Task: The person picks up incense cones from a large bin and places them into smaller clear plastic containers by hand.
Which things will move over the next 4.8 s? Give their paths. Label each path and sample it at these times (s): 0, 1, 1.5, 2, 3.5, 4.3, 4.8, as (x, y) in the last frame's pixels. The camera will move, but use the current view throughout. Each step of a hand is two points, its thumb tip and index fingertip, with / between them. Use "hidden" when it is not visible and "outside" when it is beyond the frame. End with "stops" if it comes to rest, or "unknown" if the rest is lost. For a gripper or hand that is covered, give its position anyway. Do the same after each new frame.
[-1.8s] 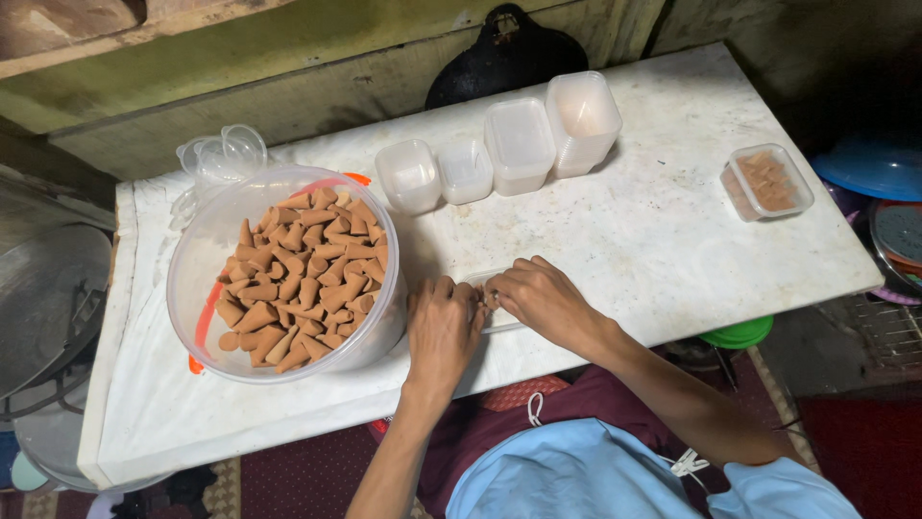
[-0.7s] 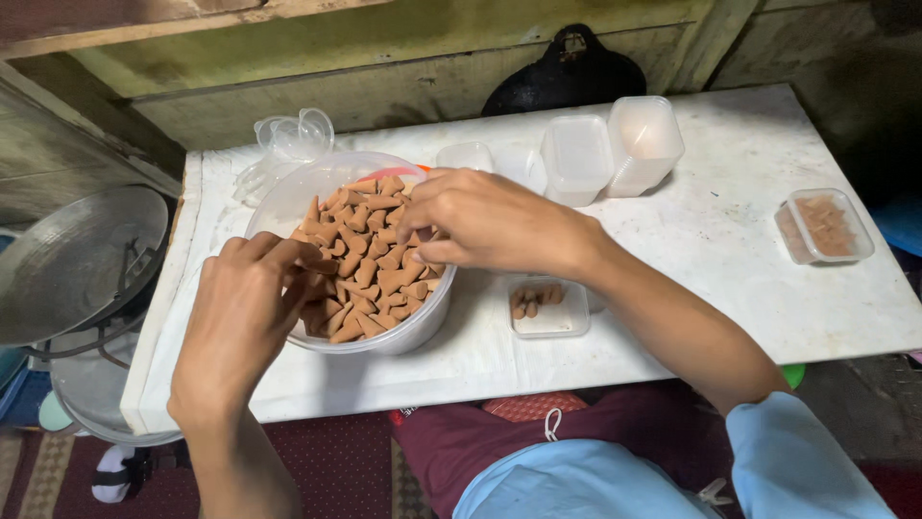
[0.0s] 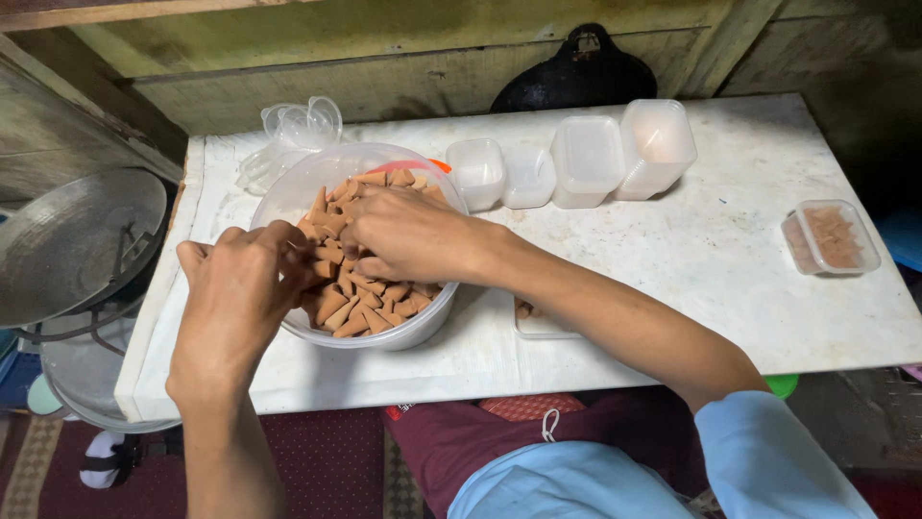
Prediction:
brown incense cone: hidden (401, 217) (407, 221) (458, 235) (565, 305) stops
left hand: (300, 274)/(294, 264) (334, 277)/(323, 244) (322, 269)/(316, 236) (402, 252)/(380, 242) (558, 309)/(555, 305) (554, 311)/(551, 304) (543, 313)/(548, 302)
right hand: (359, 263)/(367, 257) (412, 218)/(404, 209) (419, 221)/(415, 210) (467, 238)/(454, 219) (573, 307)/(574, 310) (568, 309)/(566, 308) (571, 311)/(567, 304)

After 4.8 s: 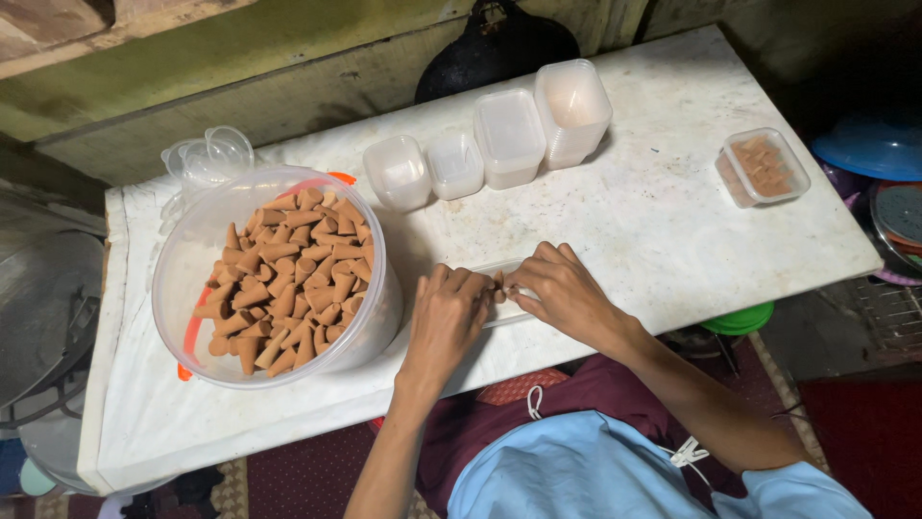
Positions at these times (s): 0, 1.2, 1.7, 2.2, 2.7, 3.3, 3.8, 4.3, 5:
brown incense cone: hidden hidden hidden hidden hidden hidden (220, 298) (212, 295) (295, 302)
left hand: (486, 304)/(489, 293) (214, 323)/(217, 309) (209, 316)/(213, 290) (215, 318)/(222, 284) (226, 314)/(216, 284) (201, 305)/(205, 274) (215, 302)/(210, 295) (211, 297)/(203, 291) (292, 308)/(294, 297)
right hand: (515, 296)/(510, 290) (329, 275)/(342, 264) (316, 253)/(312, 246) (310, 268)/(317, 254) (307, 255)/(313, 247) (265, 266)/(260, 238) (268, 242)/(248, 234) (252, 231)/(248, 221) (338, 235)/(330, 227)

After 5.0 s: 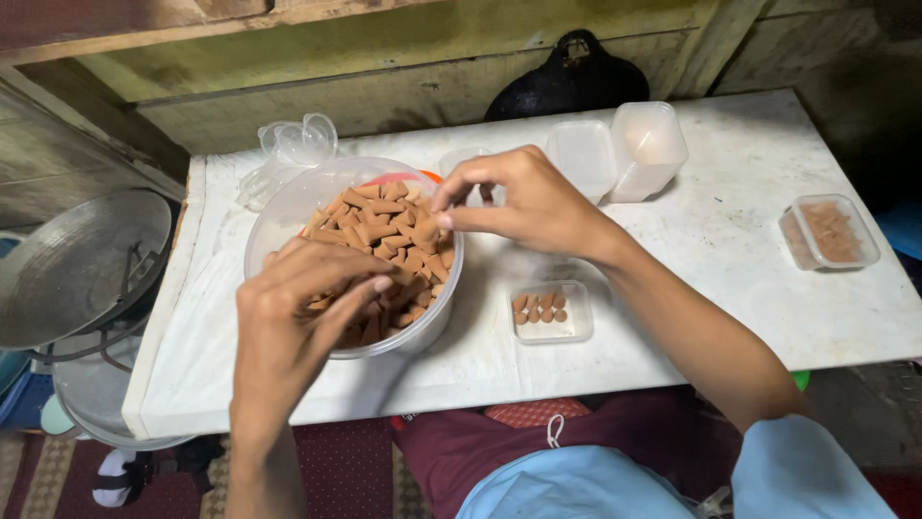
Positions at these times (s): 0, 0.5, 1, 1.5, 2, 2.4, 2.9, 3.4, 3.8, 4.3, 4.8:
brown incense cone: (396, 277) (540, 313) hidden hidden hidden hidden hidden hidden hidden hidden hidden
brown incense cone: (425, 228) (565, 312) (547, 322) hidden hidden hidden hidden hidden (532, 332) stops
left hand: (392, 282)/(397, 273) (530, 328)/(541, 330) (527, 326)/(528, 330) (524, 328)/(526, 328) (520, 326)/(525, 316) (511, 320)/(526, 314) (520, 322)/(516, 315) (540, 360)/(527, 356) (356, 273)/(357, 259) (320, 271)/(322, 261) (277, 280)/(287, 256)
right hand: (441, 223)/(436, 215) (579, 311)/(568, 309) (548, 322)/(550, 329) (546, 324)/(552, 331) (548, 325)/(553, 332) (550, 326)/(552, 331) (556, 317)/(553, 317) (575, 245)/(571, 241) (433, 254)/(431, 237) (382, 272)/(375, 257) (412, 257)/(404, 245)

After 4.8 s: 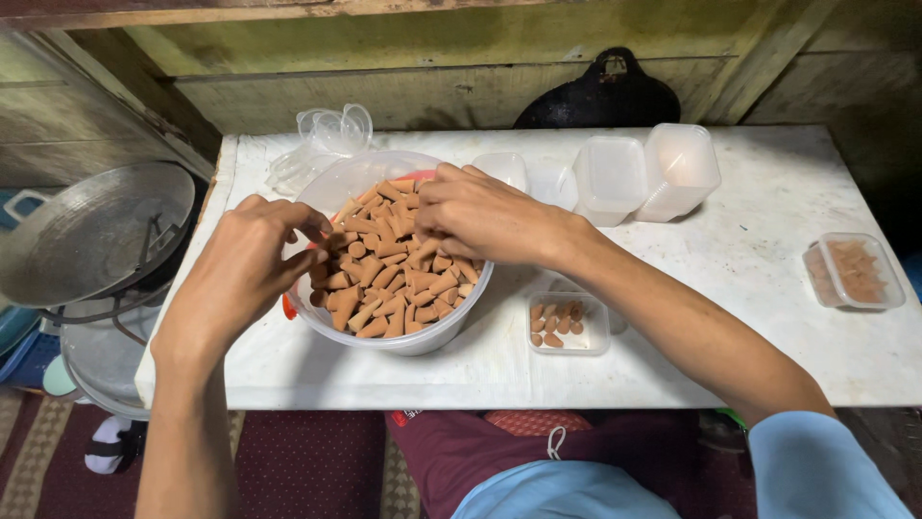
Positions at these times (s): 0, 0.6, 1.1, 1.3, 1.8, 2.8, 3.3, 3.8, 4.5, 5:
brown incense cone: hidden hidden (439, 212) (434, 221) (433, 220) (608, 327) (587, 336) (581, 338) hidden hidden
left hand: (311, 261)/(323, 240) (360, 278)/(349, 272) (336, 240)/(341, 225) (328, 237)/(340, 221) (334, 248)/(337, 229) (579, 332)/(585, 320) (574, 341)/(571, 336) (572, 341)/(570, 331) (575, 344)/(572, 337) (575, 342)/(571, 341)
right hand: (444, 253)/(437, 241) (436, 235)/(441, 227) (438, 218)/(434, 203) (441, 218)/(435, 208) (440, 219)/(434, 208) (618, 324)/(609, 318) (598, 333)/(600, 335) stops

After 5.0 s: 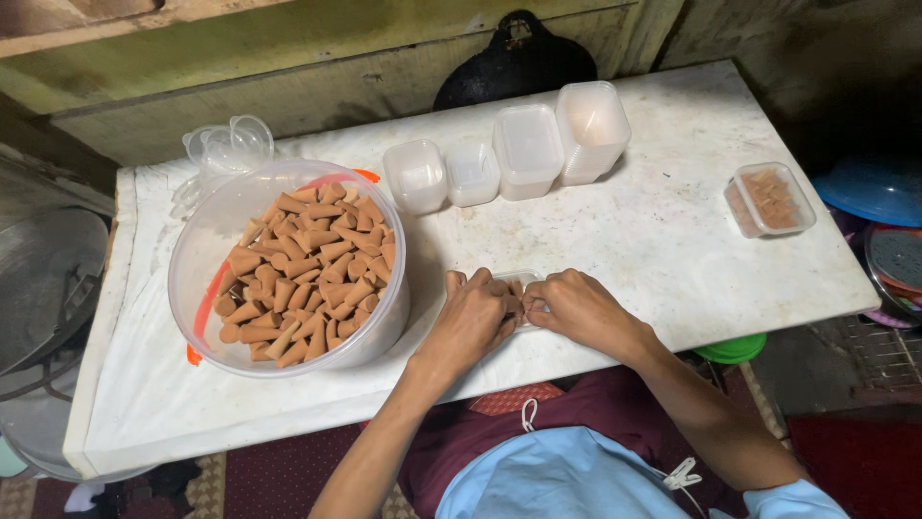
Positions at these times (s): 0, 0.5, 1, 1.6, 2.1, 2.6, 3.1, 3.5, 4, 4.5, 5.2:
left hand: (514, 323)/(509, 322) (513, 320)/(508, 319) (493, 319)/(491, 316) (488, 319)/(491, 317) (488, 317)/(490, 312) (489, 317)/(491, 314) (479, 365)/(493, 339) (242, 265)/(252, 250) (229, 261)/(247, 245) (246, 280)/(246, 265) (222, 269)/(237, 244)
right hand: (534, 315)/(536, 316) (533, 314)/(537, 315) (537, 297)/(538, 294) (537, 312)/(533, 312) (534, 307)/(532, 310) (534, 290)/(541, 299) (485, 256)/(486, 250) (345, 250)/(341, 243) (310, 257)/(308, 243) (305, 228)/(310, 227) (297, 235)/(290, 216)

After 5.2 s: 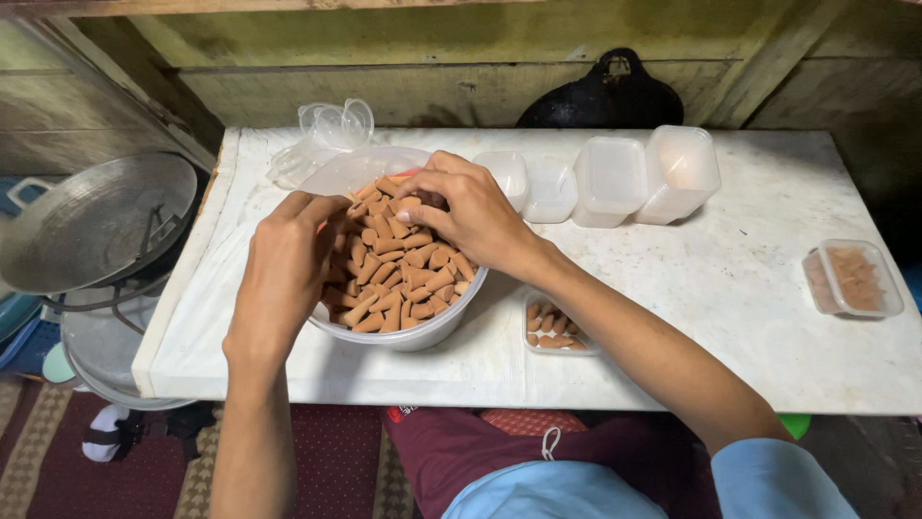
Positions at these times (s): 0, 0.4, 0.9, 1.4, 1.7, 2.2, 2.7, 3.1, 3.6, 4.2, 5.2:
brown incense cone: hidden (383, 247) (577, 326) hidden hidden hidden hidden hidden hidden hidden hidden
brown incense cone: (408, 206) (442, 204) (583, 286) (568, 306) (563, 311) (557, 314) (556, 314) hidden hidden hidden hidden
left hand: (330, 229)/(347, 210) (370, 243)/(385, 228) (572, 329)/(591, 320) (545, 320)/(542, 307) (544, 321)/(546, 316) (536, 331)/(539, 323) (534, 331)/(539, 323) (531, 334)/(535, 322) (510, 340)/(516, 326) (346, 242)/(355, 233) (394, 229)/(381, 222)
right hand: (402, 213)/(399, 194) (450, 203)/(435, 191) (592, 286)/(579, 272) (572, 313)/(570, 299) (569, 317)/(570, 310) (571, 318)/(573, 321) (569, 316)/(570, 319) (582, 305)/(578, 299) (522, 242)/(521, 241) (428, 239)/(435, 233) (467, 227)/(466, 217)

